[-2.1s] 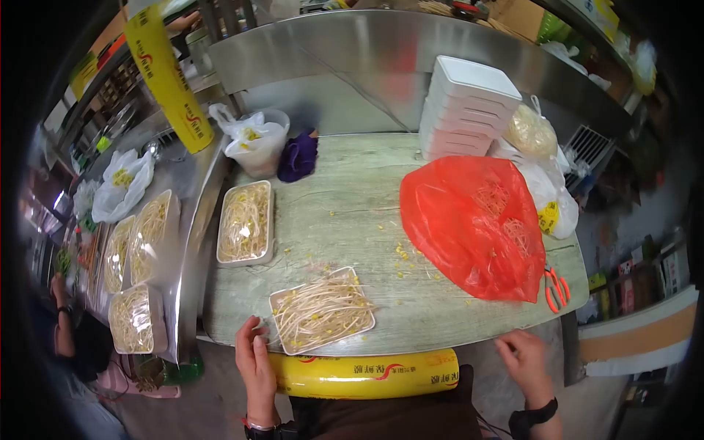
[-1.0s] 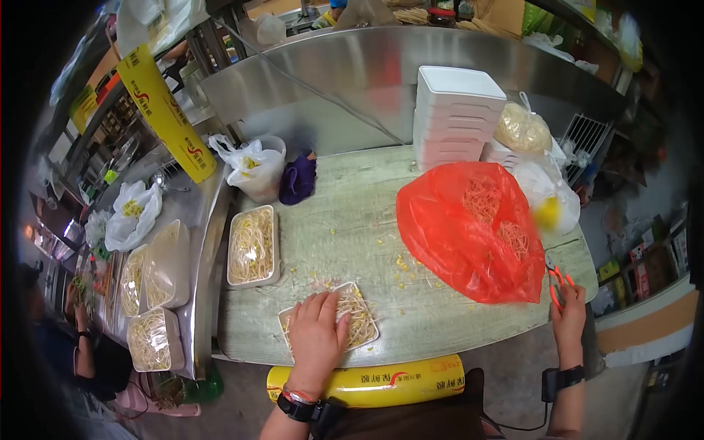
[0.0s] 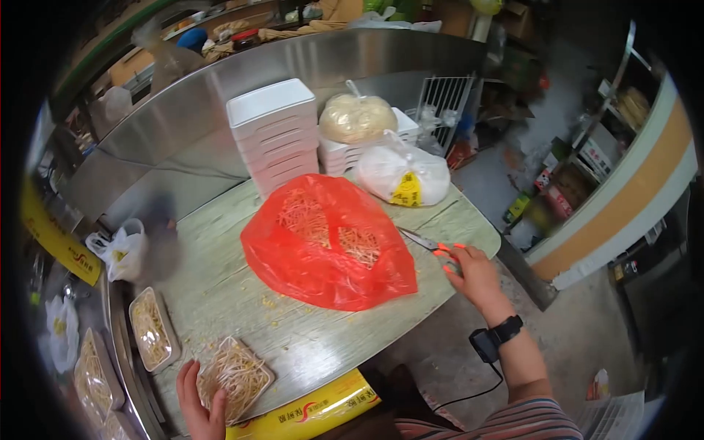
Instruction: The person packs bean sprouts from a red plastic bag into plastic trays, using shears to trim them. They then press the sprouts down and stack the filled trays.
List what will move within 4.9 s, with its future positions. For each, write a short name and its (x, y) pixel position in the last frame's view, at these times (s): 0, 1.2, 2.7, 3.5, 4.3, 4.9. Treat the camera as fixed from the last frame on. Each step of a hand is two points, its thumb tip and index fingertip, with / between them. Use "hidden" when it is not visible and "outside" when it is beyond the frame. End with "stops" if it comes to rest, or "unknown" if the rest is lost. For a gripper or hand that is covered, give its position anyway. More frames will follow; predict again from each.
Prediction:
orange-handled shears: (438, 249) (326, 372) (274, 361) (310, 391) (307, 394) (300, 384)
left hand: (222, 394)/(198, 365) (230, 372)/(214, 353) (232, 369)/(223, 352) unknown
right hand: (449, 273)/(453, 250) (340, 396)/(329, 364) (274, 381)/(281, 360) (303, 413)/(314, 393) (301, 414)/(307, 397) (292, 407)/(298, 393)

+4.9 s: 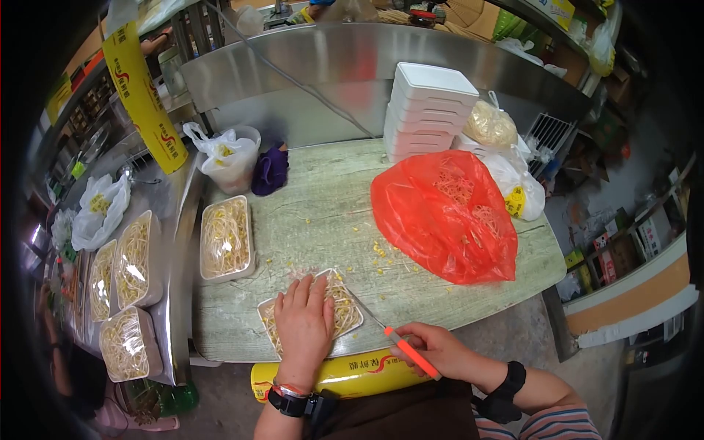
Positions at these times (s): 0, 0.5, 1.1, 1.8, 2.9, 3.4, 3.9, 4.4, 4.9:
orange-handled shears: (393, 334) (382, 330) (399, 323) (391, 318) (420, 272) (441, 282) stops
right hand: (391, 352)/(391, 342) (380, 333)/(383, 350) (397, 341)/(400, 325) (386, 335)/(389, 321) (408, 318)/(403, 300) (390, 317)/(387, 311) (394, 319)/(391, 312) (391, 326)/(386, 305) (326, 344)/(288, 299)

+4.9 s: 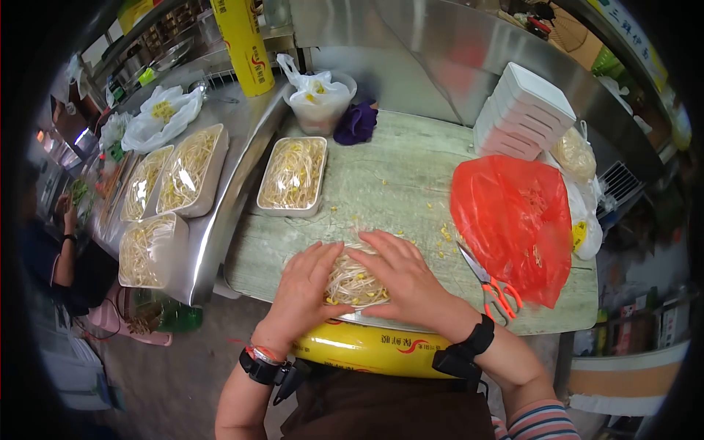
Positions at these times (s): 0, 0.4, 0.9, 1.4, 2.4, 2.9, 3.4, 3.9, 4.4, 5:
white tray filled with bean sprouts: (359, 277) (358, 276) (360, 273) (364, 273) (364, 273) (333, 266) (255, 292) (276, 284) (285, 275) (356, 207)
left hand: (346, 308)/(341, 245) (345, 310)/(341, 251) (348, 310)/(336, 248) (282, 292)/(277, 267) (319, 294)/(314, 276) (294, 299)/(287, 278) (226, 333)/(216, 315) (241, 328)/(230, 310) (244, 319)/(233, 299) (294, 246)/(284, 228)
right hand: (370, 310)/(352, 251) (368, 300)/(354, 252) (365, 302)/(357, 248) (423, 303)/(425, 271) (418, 301)/(412, 286) (407, 313)/(393, 286) (313, 283)/(307, 242) (331, 271)/(327, 231) (387, 234)/(401, 195) (437, 222)/(438, 212)

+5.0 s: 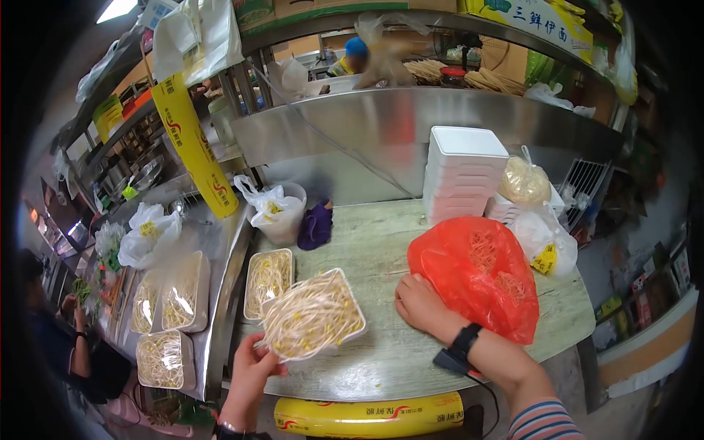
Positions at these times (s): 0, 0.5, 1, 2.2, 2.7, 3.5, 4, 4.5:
white tray filled with bean sprouts: (312, 316) (353, 253) stops
empty white plastic tray: (469, 143) (469, 143) (469, 143) (452, 120) (339, 362) stops
red plastic bag: (476, 275) (476, 275) (476, 275) (476, 275) (476, 275) (476, 293) (467, 290) (470, 286)
handful of bean sprouts: hidden hidden hidden hidden hidden (508, 319) (475, 294) (482, 288)
left hand: (276, 350)/(267, 335) (331, 279)/(320, 272) (328, 276)/(320, 267) (335, 383)/(337, 375) (307, 378)/(292, 356) (433, 347)/(440, 342) (452, 330)/(446, 289) (461, 333)/(449, 289)
right hand: (398, 302)/(398, 292) (471, 368)/(471, 361) (576, 302)/(576, 294) (485, 146)/(487, 131) (345, 343)/(344, 331) (442, 353)/(435, 344) (496, 297)/(508, 289) (514, 263)/(516, 260)

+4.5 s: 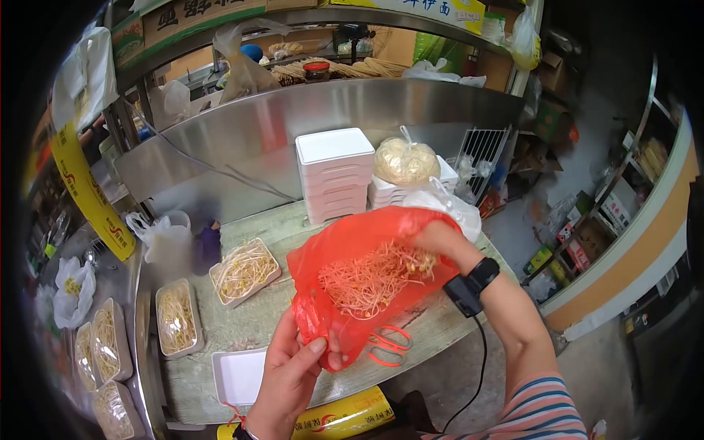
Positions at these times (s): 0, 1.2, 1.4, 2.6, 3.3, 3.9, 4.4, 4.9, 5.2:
red plastic bag: (368, 277) (360, 278) (361, 281) (357, 282) (363, 291) (363, 289) (367, 277) stops
handful of bean sprouts: (374, 278) (366, 278) (362, 283) (355, 293) (360, 299) (382, 274) (374, 271) (363, 278) (351, 269)
left hand: (321, 339)/(309, 293) (307, 348)/(302, 301) (306, 346)/(302, 302) (309, 349)/(307, 308) (305, 356)/(304, 320) (357, 292)/(353, 287) (357, 296)/(353, 266) (322, 280)/(326, 272) (336, 264)/(338, 256)
right hand: (403, 247)/(407, 242) (383, 255)/(382, 247) (369, 261)/(368, 254) (374, 312)/(374, 285) (387, 303)/(391, 294) (393, 278)/(382, 272) (388, 282)/(360, 266) (380, 260)/(373, 259) (346, 255)/(335, 254)

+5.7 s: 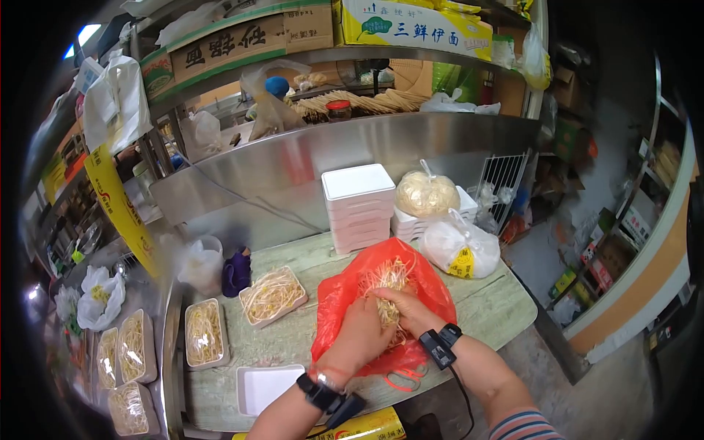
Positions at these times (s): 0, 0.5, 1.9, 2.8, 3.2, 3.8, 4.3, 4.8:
empty white plastic tray: (268, 389) (268, 389) (268, 389) (286, 396) (285, 396) (277, 399) stops
red plastic bag: (385, 306) (382, 310) (362, 315) stops
handful of bean sprouts: (385, 297) (390, 326) (397, 247) (274, 380) (277, 365) (287, 359) stops
left hand: (391, 325)/(375, 304) (342, 291)/(340, 273) (291, 374)/(297, 363) (259, 416)/(250, 401) (258, 414)/(249, 400) (289, 418)/(298, 411) (284, 415)/(291, 415) (214, 405)/(217, 403)
right hand: (374, 290)/(372, 287) (394, 339)/(373, 313) (420, 227)/(384, 220) (284, 398)/(262, 368) (271, 373)/(266, 344) (274, 358)/(278, 337) (275, 363)/(280, 340) (278, 360)/(283, 336)

